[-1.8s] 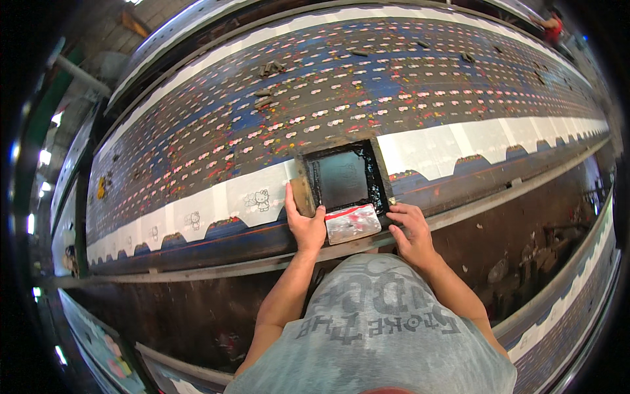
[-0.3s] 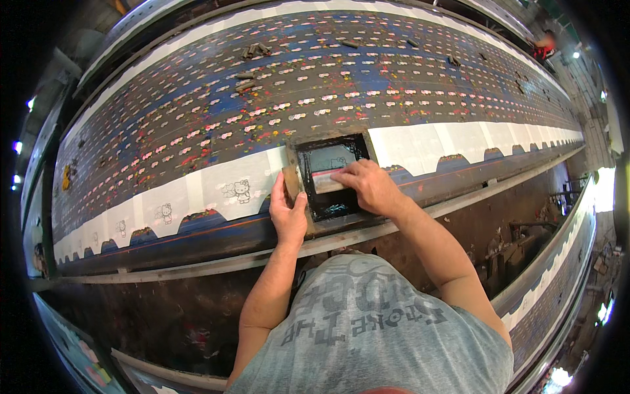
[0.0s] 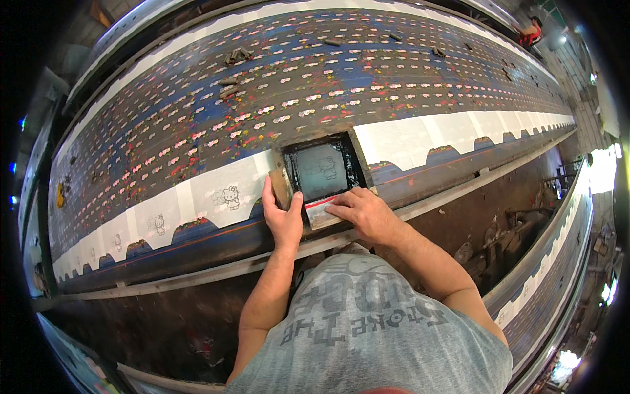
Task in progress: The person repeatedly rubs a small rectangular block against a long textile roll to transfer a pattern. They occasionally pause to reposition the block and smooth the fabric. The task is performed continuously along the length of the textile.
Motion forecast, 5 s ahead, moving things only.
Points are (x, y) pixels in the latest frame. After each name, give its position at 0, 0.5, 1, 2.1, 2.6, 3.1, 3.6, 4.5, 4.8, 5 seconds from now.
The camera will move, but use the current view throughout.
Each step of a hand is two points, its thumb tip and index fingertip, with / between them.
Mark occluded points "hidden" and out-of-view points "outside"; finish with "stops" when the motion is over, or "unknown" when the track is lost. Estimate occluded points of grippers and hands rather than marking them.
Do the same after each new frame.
wooden screen-printing frame: (324, 179) (338, 170) (405, 157) (404, 158) (403, 157) (412, 152) (457, 142) stops
metal squeegee with red stripe: (326, 212) (349, 210) (413, 187) (402, 136) (416, 184) (422, 186) (464, 169) (459, 135) (456, 126) (463, 149)
left hand: (298, 195)/(268, 176) (314, 194)/(279, 171) (380, 173)/(352, 150) (377, 167)/(356, 149) (381, 168)/(356, 152) (391, 171)/(365, 148) (440, 156)/(422, 134) stops
right hand: (351, 220)/(330, 208) (385, 205)/(385, 193) (441, 190)/(442, 178) (416, 142)/(404, 133) (430, 193)/(421, 183) (448, 182)/(448, 171) (483, 172)/(484, 163) (468, 137)/(461, 134) (464, 132)/(456, 125) (472, 155)/(464, 148)

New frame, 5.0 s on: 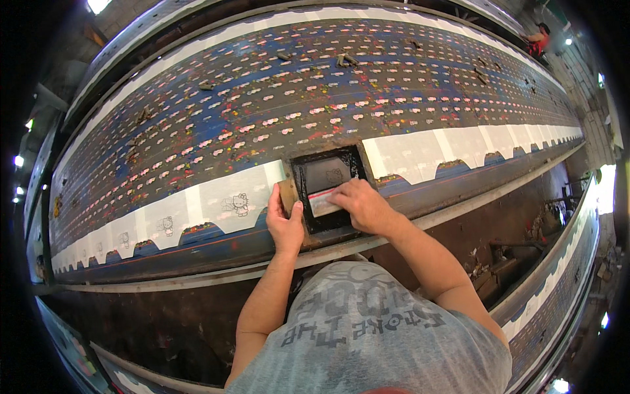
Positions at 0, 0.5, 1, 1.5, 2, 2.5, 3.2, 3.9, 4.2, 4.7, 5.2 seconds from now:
wooden screen-printing frame: (330, 191) (329, 190) (393, 173) (409, 171) (409, 169) (414, 172) (411, 169) (471, 158) stops
metal squeegee with red stripe: (330, 201) (339, 226) (401, 209) (428, 199) (423, 178) (414, 163) (429, 199) (475, 183) (484, 180) (478, 168) (469, 144)
left hand: (298, 203)/(277, 184) (304, 206)/(271, 181) (368, 191)/(339, 164) (389, 185)/(364, 158) (386, 178)/(362, 159) (388, 179)/(367, 161) (392, 186)/(366, 159) (452, 172)/(435, 146) (453, 171)/(436, 145) (452, 167)/(435, 145) (453, 165)/(436, 147)
right hand: (350, 207)/(332, 199) (358, 231)/(358, 214) (426, 210)/(429, 196) (436, 217)/(435, 202) (435, 177)/(428, 174) (429, 168)/(418, 161) (444, 204)/(444, 190) (494, 189)/(496, 179) (491, 195)/(493, 183) (487, 168)/(482, 165) (478, 152)/(470, 143)

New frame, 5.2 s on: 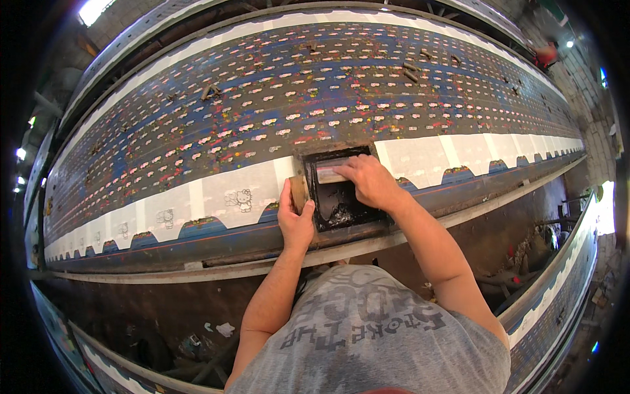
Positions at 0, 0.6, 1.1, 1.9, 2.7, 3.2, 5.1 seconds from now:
wooden screen-printing frame: (341, 192) (340, 189) (385, 176) (418, 178) (419, 177) (418, 174) (474, 170)
metal squeegee with red stripe: (338, 172) (347, 225) (394, 213) (431, 203) (426, 188) (435, 205) (471, 151)
left hand: (310, 201)/(288, 179) (318, 207)/(285, 180) (358, 197)/(332, 167) (398, 192)/(372, 166) (396, 184)/(375, 164) (400, 189)/(373, 162) (456, 173)/(440, 154)
right hand: (356, 181)/(339, 171) (358, 240)/(350, 225) (424, 215)/(424, 203) (442, 208)/(436, 200) (439, 194)/(430, 186) (448, 209)/(449, 195) (481, 155)/(474, 149)

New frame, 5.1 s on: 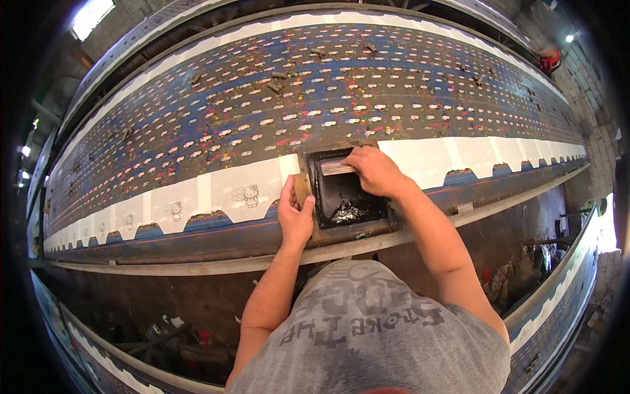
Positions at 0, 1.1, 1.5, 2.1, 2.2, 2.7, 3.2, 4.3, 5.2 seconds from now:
wooden screen-printing frame: (348, 192) (369, 177) (420, 173) (418, 174) (420, 173) (425, 176) (423, 172) (474, 166) (476, 169)
metal squeegee with red stripe: (342, 166) (376, 214) (426, 204) (431, 198) (432, 188) (420, 148) (431, 199) (488, 189) (473, 148)
left hand: (311, 197)/(290, 175) (339, 198)/(312, 164) (392, 189)/(369, 158) (397, 186)/(372, 159) (400, 183)/(374, 158) (402, 183)/(376, 159) (406, 185)/(378, 159) (460, 179)/(445, 152) (459, 172)/(444, 153)
right hand: (361, 171)/(347, 164) (408, 216)/(409, 204) (451, 212)/(454, 200) (445, 201)/(437, 194) (447, 186)/(437, 181) (433, 154)/(422, 146) (444, 208)/(434, 196) (495, 198)/(494, 188) (482, 154)/(474, 146)

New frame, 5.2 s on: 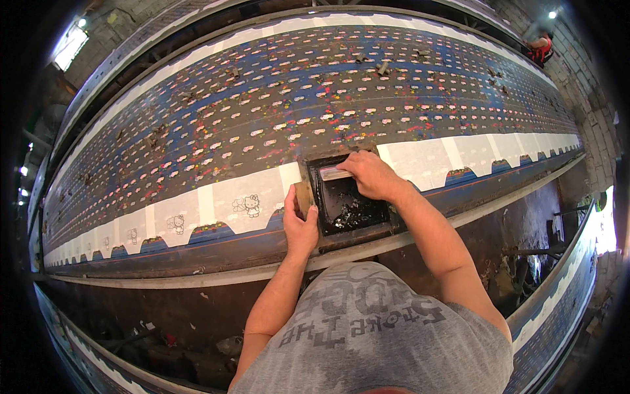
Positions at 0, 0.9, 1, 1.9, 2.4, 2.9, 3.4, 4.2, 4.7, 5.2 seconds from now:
wooden screen-printing frame: (348, 198) (346, 193) (353, 190) (420, 179) (420, 179) (420, 180) (421, 177) (481, 166) stops
metal squeegee with red stripe: (340, 171) (355, 229) (363, 228) (435, 206) (421, 158) (427, 186) (438, 206) (492, 189) (487, 182) (475, 149)
left hand: (313, 207)/(292, 185) (316, 213)/(287, 185) (324, 213)/(294, 183) (400, 195)/(375, 166) (394, 186)/(374, 166) (396, 186)/(376, 167) (401, 193)/(377, 165) (460, 180)/(442, 156) (459, 179)/(443, 155) (460, 170)/(443, 154)
right hand: (357, 177)/(341, 169) (383, 223)/(386, 208) (395, 221)/(396, 209) (441, 221)/(437, 207) (434, 160)/(423, 155) (440, 193)/(431, 185) (449, 211)/(448, 196) (501, 199)/(502, 188) (494, 183)/(489, 178) (485, 154)/(476, 148)

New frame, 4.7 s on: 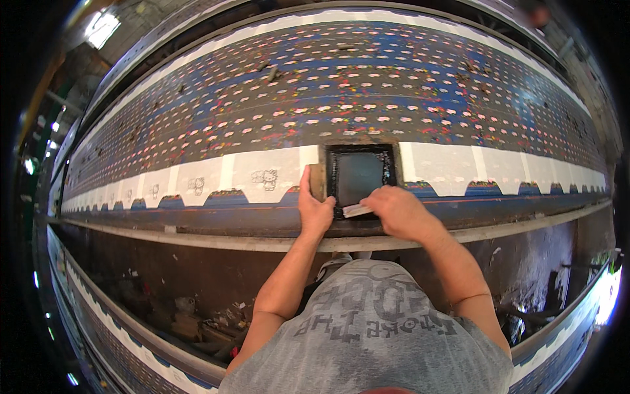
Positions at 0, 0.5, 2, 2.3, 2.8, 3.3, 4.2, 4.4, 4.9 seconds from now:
wooden screen-printing frame: (359, 186) (364, 187) (435, 181) (447, 183) (440, 183) (445, 187) (443, 182) (453, 181) (502, 182)
metal squeegee with red stripe: (361, 209) (364, 162) (436, 216) (446, 215) (450, 207) (444, 155) (457, 214) (455, 216) (504, 211)
left hand: (331, 198)/(306, 167) (331, 187)/(311, 166) (406, 193)/(383, 162) (415, 194)/(393, 163) (417, 189)/(396, 162) (414, 184)/(399, 158) (420, 196)/(398, 164) (423, 196)/(403, 161) (480, 193)/(467, 164)
right hand: (377, 213)/(366, 205) (382, 170)/(365, 160) (462, 225)/(465, 211) (469, 228)/(472, 216) (463, 213)/(457, 205) (459, 160)/(447, 152) (467, 226)/(470, 209) (480, 221)/(481, 208) (520, 222)/(522, 209)

